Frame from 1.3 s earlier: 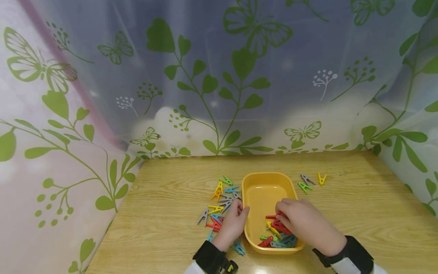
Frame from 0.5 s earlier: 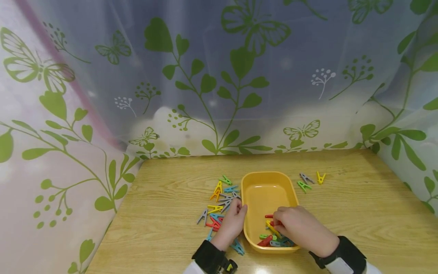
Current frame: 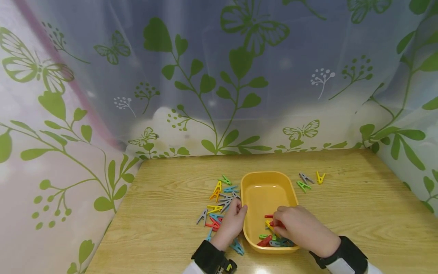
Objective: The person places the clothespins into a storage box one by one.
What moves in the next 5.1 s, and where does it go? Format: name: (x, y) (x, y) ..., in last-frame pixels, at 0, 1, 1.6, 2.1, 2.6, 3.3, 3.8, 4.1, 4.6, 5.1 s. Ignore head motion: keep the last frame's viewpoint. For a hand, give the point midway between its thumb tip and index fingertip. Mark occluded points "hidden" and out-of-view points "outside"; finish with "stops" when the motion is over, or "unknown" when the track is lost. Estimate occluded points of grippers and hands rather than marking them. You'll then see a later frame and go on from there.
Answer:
red clothespin: (277, 223) (288, 221) stops
yellow clothespin: (320, 177) (320, 177) (320, 177) (321, 178) (321, 179) (308, 167) (283, 190) (273, 208) (268, 219) (268, 223)
right hand: (272, 225) (310, 175) (322, 174) (321, 175) (323, 177) (312, 170) (288, 192) (279, 209) (273, 219) (272, 221)

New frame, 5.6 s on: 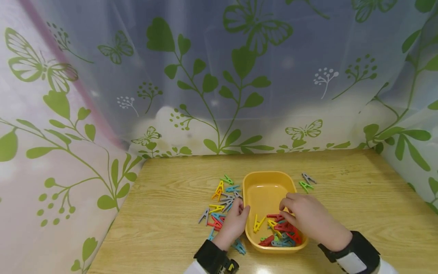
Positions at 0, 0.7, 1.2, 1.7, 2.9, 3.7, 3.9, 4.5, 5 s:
green clothespin: (305, 186) (305, 186) (303, 184) (303, 185) (271, 214) (268, 223) (269, 226) stops
right hand: (278, 210) (302, 182) (303, 189) (303, 190) (276, 215) (272, 223) (272, 223) (274, 219) (285, 190)

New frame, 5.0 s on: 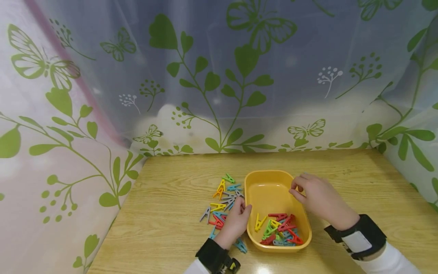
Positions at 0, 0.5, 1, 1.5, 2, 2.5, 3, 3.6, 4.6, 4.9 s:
gray clothespin: (309, 178) (309, 178) (309, 176) (309, 177) (309, 177) (309, 167) (287, 180) (276, 203) (273, 217) (274, 217)
right hand: (287, 190) (304, 176) (308, 181) (307, 184) (309, 184) (308, 175) (289, 187) (280, 208) (277, 218) (277, 218)

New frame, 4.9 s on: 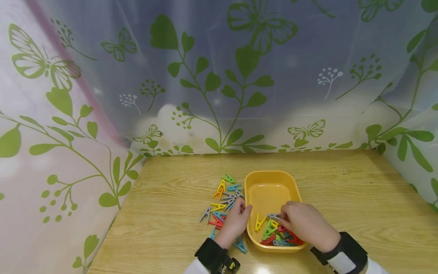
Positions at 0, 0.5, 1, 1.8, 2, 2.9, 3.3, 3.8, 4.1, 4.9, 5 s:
left hand: (247, 204) (247, 204) (246, 202) (246, 203) (246, 203) (246, 202) (247, 202) (246, 202) (245, 201) (235, 204) (236, 212)
right hand: (277, 218) (278, 219) (279, 211) (294, 175) (292, 178) (290, 185) stops

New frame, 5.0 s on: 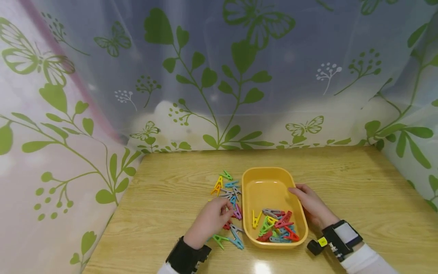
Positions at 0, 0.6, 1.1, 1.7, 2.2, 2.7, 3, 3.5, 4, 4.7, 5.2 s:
light blue clothespin: (237, 241) (237, 241) (237, 241) (234, 213) (259, 221) (262, 225) (262, 228) (261, 231) (254, 229) stops
left hand: (233, 209) (232, 234) (231, 237) (227, 213) (251, 220) (254, 224) (255, 225) (255, 225) (246, 216) (228, 231) (227, 239)

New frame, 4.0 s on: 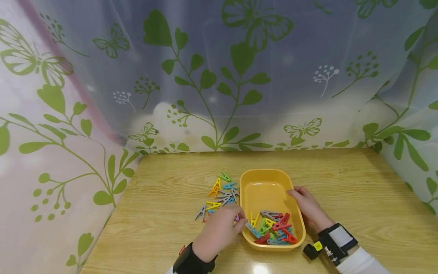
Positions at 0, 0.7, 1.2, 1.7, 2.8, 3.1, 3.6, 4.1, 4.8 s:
green clothespin: (218, 244) (218, 244) (220, 247) (221, 246) (262, 238) (265, 237) (262, 238) (261, 235) (261, 235)
left hand: (244, 217) (225, 232) (225, 240) (223, 234) (262, 226) (263, 230) (262, 230) (249, 219) (216, 225)

